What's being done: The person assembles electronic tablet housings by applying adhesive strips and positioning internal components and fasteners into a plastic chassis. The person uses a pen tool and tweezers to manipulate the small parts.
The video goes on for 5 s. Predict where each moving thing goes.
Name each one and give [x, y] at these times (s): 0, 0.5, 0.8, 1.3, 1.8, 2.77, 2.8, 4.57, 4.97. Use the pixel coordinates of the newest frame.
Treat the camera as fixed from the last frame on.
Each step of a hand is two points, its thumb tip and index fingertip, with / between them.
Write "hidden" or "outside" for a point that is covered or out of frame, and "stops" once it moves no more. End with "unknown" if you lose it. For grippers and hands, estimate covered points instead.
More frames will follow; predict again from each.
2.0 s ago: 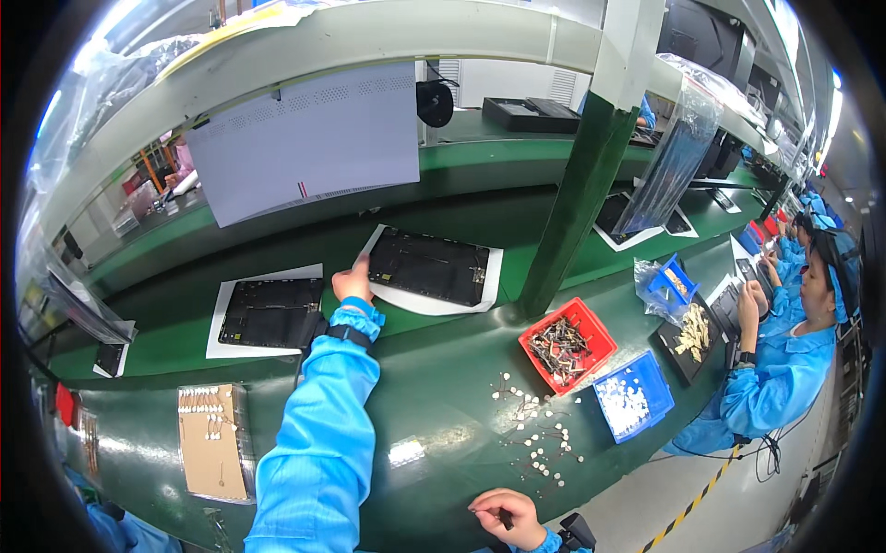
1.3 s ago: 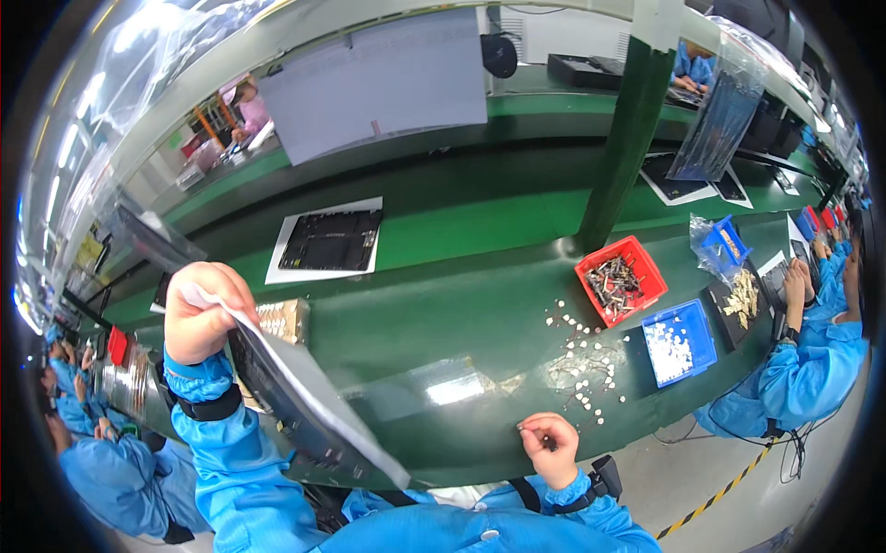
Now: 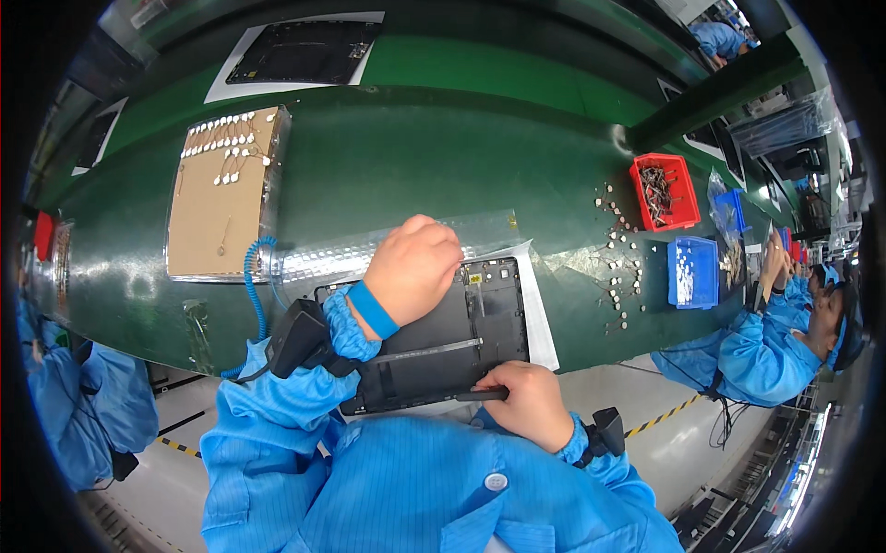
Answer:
black tablet housing on white sheet: [432, 340] [446, 340] [452, 338] [451, 333] [442, 336] [437, 340] [436, 339] [443, 335] [443, 335]
black tweezers: [480, 395] [458, 392] [643, 263] [641, 195] [680, 213] [529, 255] [533, 255] [566, 253] [573, 252]
left hand: [452, 264]/[455, 257] [448, 272]/[455, 264] [439, 275]/[448, 268] [446, 278]/[453, 268] [449, 278]/[453, 270] [452, 277]/[461, 266] [452, 276]/[462, 266] [473, 285]/[485, 267] [474, 283]/[483, 267]
right hand: [490, 397]/[484, 388] [479, 394]/[484, 386] [625, 265]/[627, 246] [643, 211]/[647, 205] [653, 220]/[650, 219] [517, 268]/[530, 268] [519, 267]/[531, 267] [530, 246]/[544, 243] [537, 250]/[552, 246]

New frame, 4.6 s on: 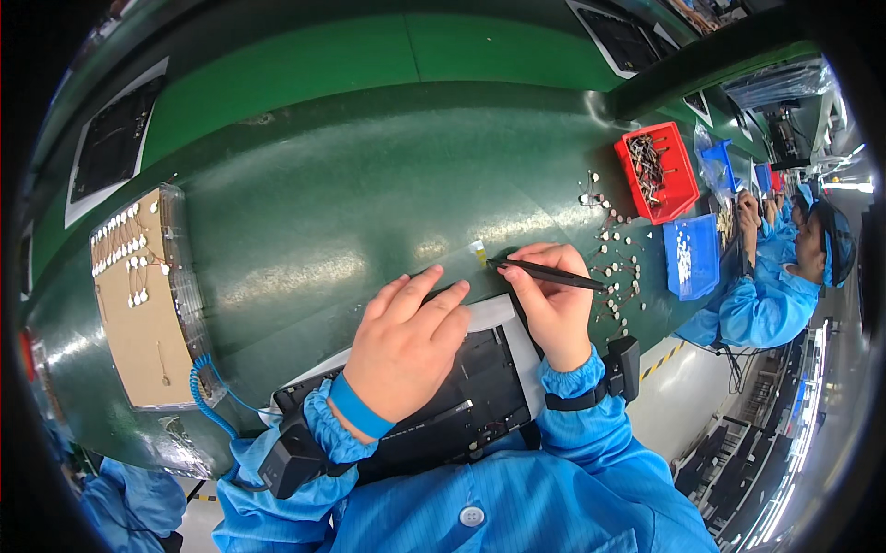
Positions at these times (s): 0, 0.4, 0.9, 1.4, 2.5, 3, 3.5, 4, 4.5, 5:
black tablet housing on white sheet: [429, 404] [429, 404] [429, 404] [406, 408] [404, 408] [406, 407] [409, 404] [409, 407] [349, 81] [246, 57]
black tweezers: [554, 274] [564, 279] [562, 285] [514, 339] [493, 342] [494, 341] [493, 343] [514, 344] [660, 370] [630, 343]
left hand: [449, 337]/[458, 315] [449, 336]/[457, 317] [441, 328]/[464, 305] [388, 342]/[399, 312] [382, 355]/[391, 345] [386, 365]/[404, 352] [381, 358]/[379, 343] [379, 355]/[380, 343] [230, 114]/[212, 107] [252, 84]/[213, 69]
right hand: [508, 272]/[525, 265] [519, 282]/[537, 274] [516, 282]/[532, 278] [469, 347]/[491, 332] [452, 349]/[476, 335] [449, 351]/[471, 335] [443, 350]/[463, 336] [466, 350]/[487, 337] [658, 379]/[660, 349] [600, 342]/[621, 323]

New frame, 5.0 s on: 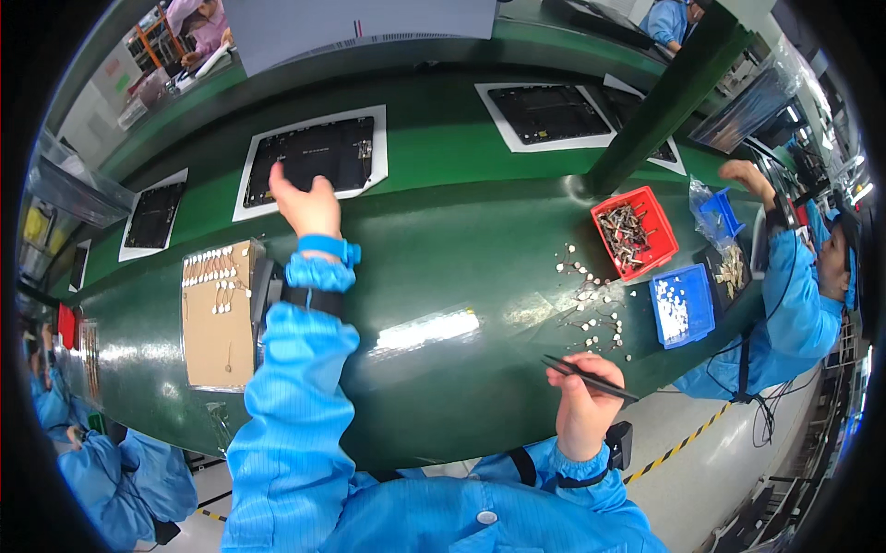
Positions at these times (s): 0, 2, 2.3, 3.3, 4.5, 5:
black tablet housing on white sheet: [312, 159] [220, 209] stops
black tablet housing on white sheet: [550, 113] [550, 113] [550, 113] [492, 113] [405, 449] [441, 417]
black tweezers: [591, 379] [530, 353] [530, 355] [555, 377] [641, 399] [590, 383]
right hand: [563, 378]/[583, 362] [499, 353]/[512, 346] [499, 354]/[513, 347] [526, 370]/[544, 367] [624, 392]/[640, 387] [565, 375]/[585, 373]

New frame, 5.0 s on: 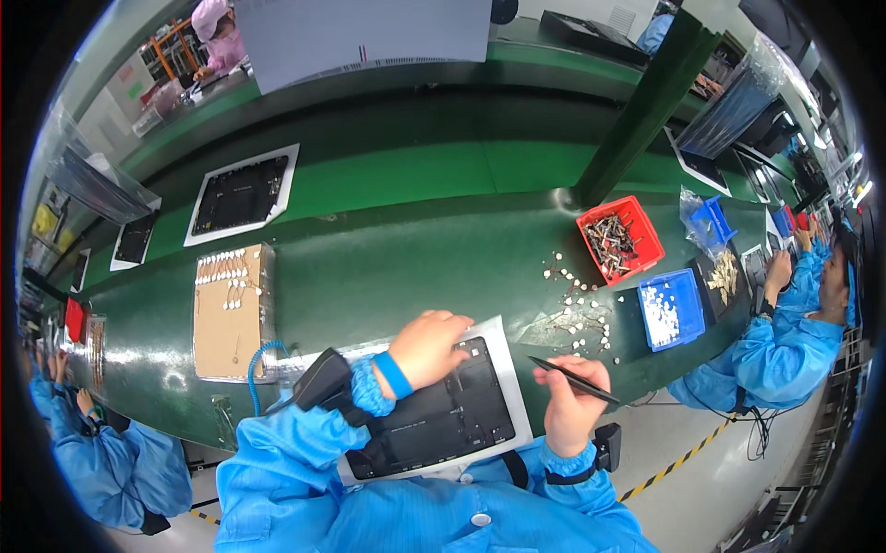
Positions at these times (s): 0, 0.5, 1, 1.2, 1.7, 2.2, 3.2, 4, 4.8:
black tablet housing on white sheet: [432, 412] [405, 403] [399, 397] stops
black tweezers: [574, 380] [485, 367] [480, 366] [478, 365] [478, 365] [476, 368] stops
left hand: [463, 351]/[469, 325] [409, 368]/[415, 359] [407, 372]/[414, 362] stops
right hand: [550, 372]/[569, 370] [450, 368]/[465, 362] [451, 370]/[467, 364] stops

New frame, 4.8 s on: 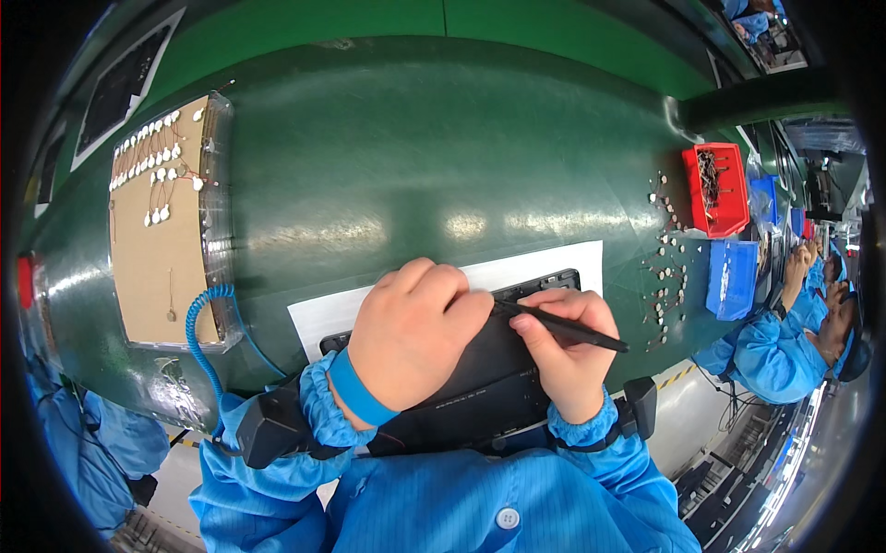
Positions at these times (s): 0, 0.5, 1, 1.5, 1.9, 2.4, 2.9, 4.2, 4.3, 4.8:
black tablet housing on white sheet: [468, 366] [468, 368] [490, 362] [487, 368] [475, 368] [483, 368] [488, 370] [487, 363] [484, 364] [480, 366]
black tweezers: [563, 325] [559, 327] [665, 382] [684, 359] [541, 414] [514, 396] [727, 207] [684, 157] [693, 156] [713, 232]
left hand: [458, 318]/[476, 303] [457, 308]/[466, 299] [439, 302]/[449, 297] [436, 295]/[444, 291] [444, 293]/[456, 290] [447, 293]/[459, 287] [440, 308]/[448, 300] [444, 310]/[453, 302] stops
right hand: [518, 321]/[545, 311] [514, 321]/[540, 314] [635, 349]/[638, 347] [656, 343]/[661, 343] [535, 414]/[534, 408] [525, 408]/[536, 401] [709, 208]/[711, 212] [685, 169]/[687, 166] [688, 169]/[691, 167] [682, 234]/[683, 232]

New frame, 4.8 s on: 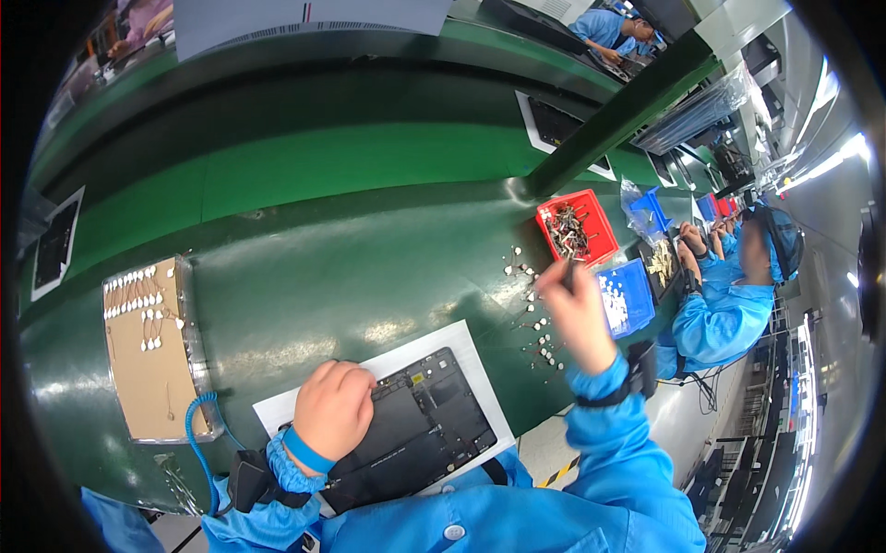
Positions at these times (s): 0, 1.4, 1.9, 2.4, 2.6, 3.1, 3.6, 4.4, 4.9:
black tablet housing on white sheet: [399, 431] [392, 439] [399, 441] [414, 445] [425, 450] [369, 238] [270, 141] [261, 159] [261, 159]
black tweezers: [569, 274] [468, 324] [466, 318] [487, 323] [501, 329] [641, 373] [571, 364] [485, 360] [487, 363]
left hand: [364, 394]/[365, 387] [368, 391]/[375, 384] [366, 389]/[373, 381] [367, 388]/[365, 350] [369, 394]/[367, 373] [274, 225]/[279, 220] [252, 178]/[244, 169] [427, 438]/[438, 391] [428, 440]/[437, 394]
right hand: [540, 287]/[543, 285] [456, 343]/[472, 340] [451, 334]/[462, 320] [473, 335]/[474, 324] [483, 340]/[483, 331] [660, 369]/[623, 360] [547, 365]/[559, 346] [457, 362]/[467, 353] [457, 364]/[470, 354]

